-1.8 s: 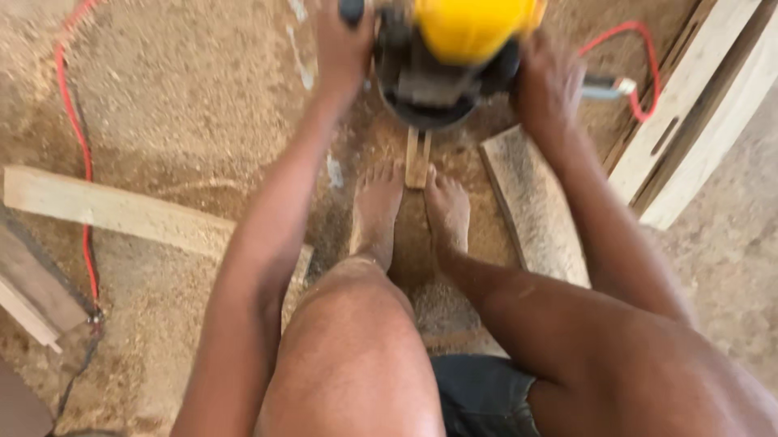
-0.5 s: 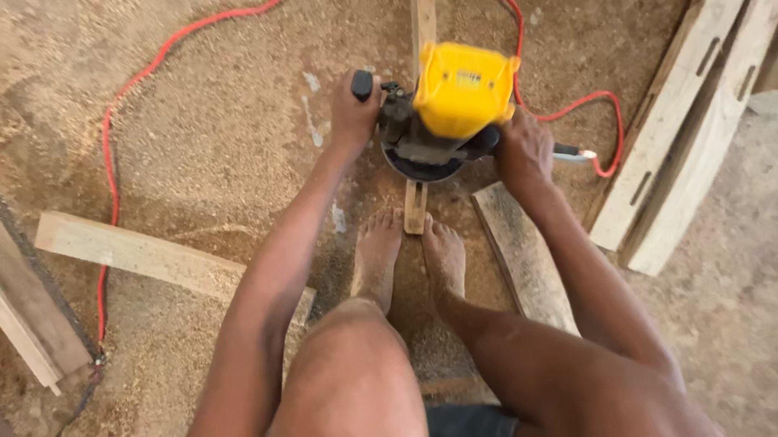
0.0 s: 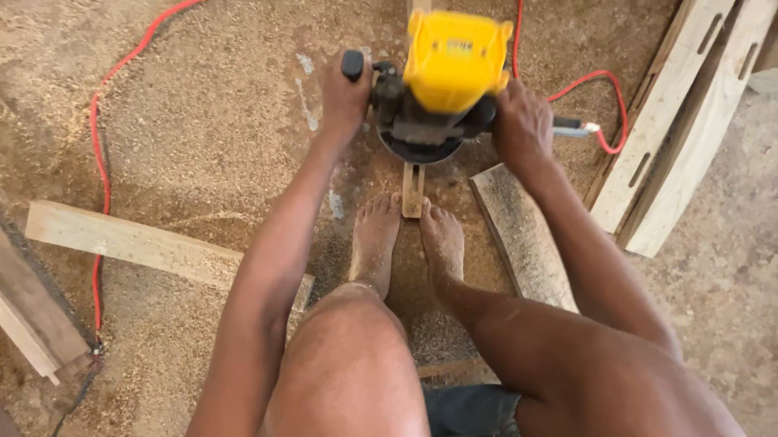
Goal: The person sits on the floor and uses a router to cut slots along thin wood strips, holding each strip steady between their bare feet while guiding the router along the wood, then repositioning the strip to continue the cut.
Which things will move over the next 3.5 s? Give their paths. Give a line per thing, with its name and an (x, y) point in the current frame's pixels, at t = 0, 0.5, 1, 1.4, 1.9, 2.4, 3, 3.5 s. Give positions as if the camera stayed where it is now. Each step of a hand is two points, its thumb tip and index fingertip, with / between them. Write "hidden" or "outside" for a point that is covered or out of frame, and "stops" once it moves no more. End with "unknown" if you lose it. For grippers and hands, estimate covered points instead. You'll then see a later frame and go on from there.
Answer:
yellow and black plunge router: (440, 83) (437, 105) (435, 132) (432, 151) (424, 189) (433, 108) (525, 74) (556, 43)
right hand: (505, 115)/(500, 94) (508, 120)/(504, 87) (503, 148)/(496, 113) (493, 180)/(491, 162) (484, 191)/(483, 179) (495, 124)/(495, 108) (531, 124)/(545, 96) (530, 136)/(528, 123)

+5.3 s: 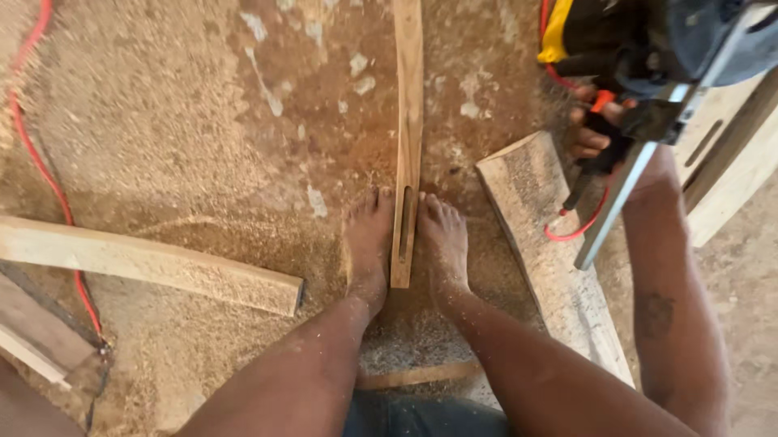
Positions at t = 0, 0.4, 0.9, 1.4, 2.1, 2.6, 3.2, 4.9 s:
yellow and black plunge router: (663, 55) (641, 42) (647, 65) (654, 80) (676, 9) (611, 36) (504, 84) (423, 138)
thin slotted wood strip: (410, 134) (410, 134) (410, 134) (416, 133) (409, 196) stops
left hand: (379, 215)/(381, 198) (386, 207)/(370, 203) (387, 216)/(386, 195) (435, 129)/(405, 84) outside outside outside (333, 98)/(320, 101)
right hand: (431, 201)/(433, 173) (437, 198)/(436, 215) (434, 222)/(428, 193) (462, 180)/(462, 154) (604, 112)/(585, 121) (571, 144)/(559, 149) (533, 172)/(549, 168) unknown

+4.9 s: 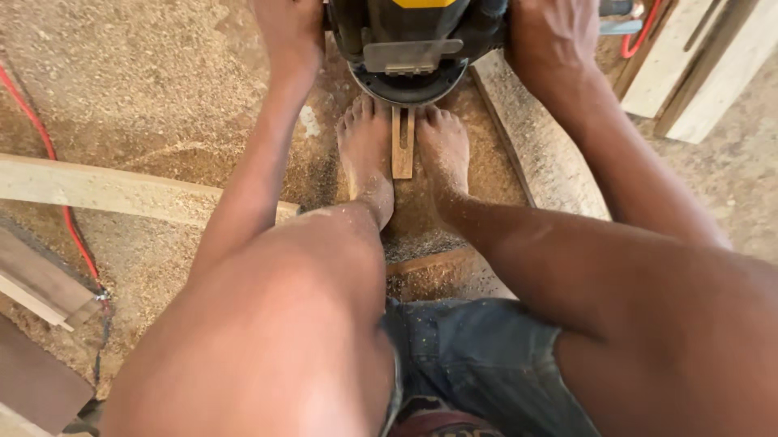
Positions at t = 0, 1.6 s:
left hand: outside outside/(319, 21)

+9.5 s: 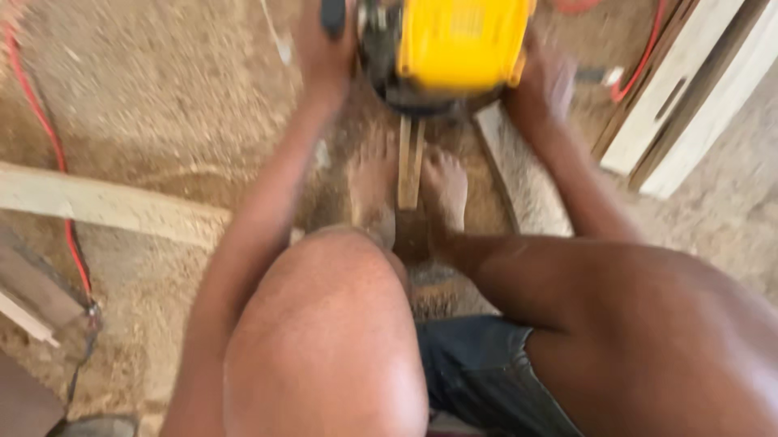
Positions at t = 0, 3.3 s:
yellow and black plunge router: (444, 51) (433, 22)
left hand: (351, 9)/(336, 2) outside
right hand: (514, 64)/(520, 38) (534, 30)/(530, 0)

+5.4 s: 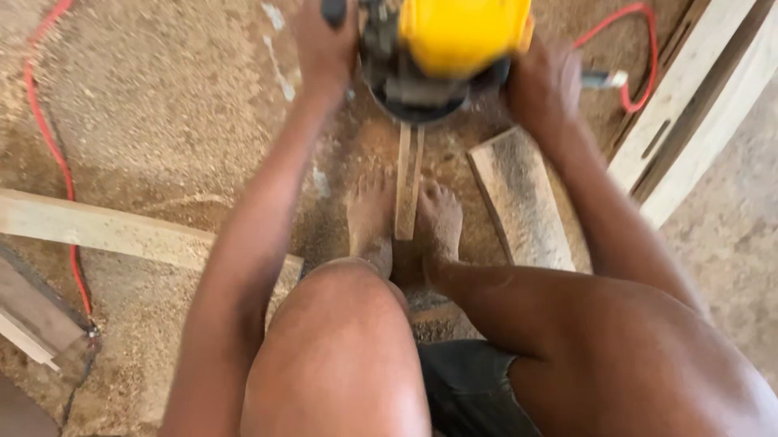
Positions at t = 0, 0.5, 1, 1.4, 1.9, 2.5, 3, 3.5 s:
yellow and black plunge router: (440, 51) (441, 43) (441, 38) (432, 40) (435, 44) (449, 23) (441, 39) (440, 30)
left hand: (359, 12)/(329, 0) (356, 12)/(341, 10) outside outside unknown
right hand: (514, 73)/(516, 43) (521, 68)/(520, 44) (518, 63)/(518, 36) (521, 50)/(523, 27) (528, 50)/(531, 38) (519, 58)/(524, 24) (524, 46)/(530, 14) (523, 43)/(521, 27)

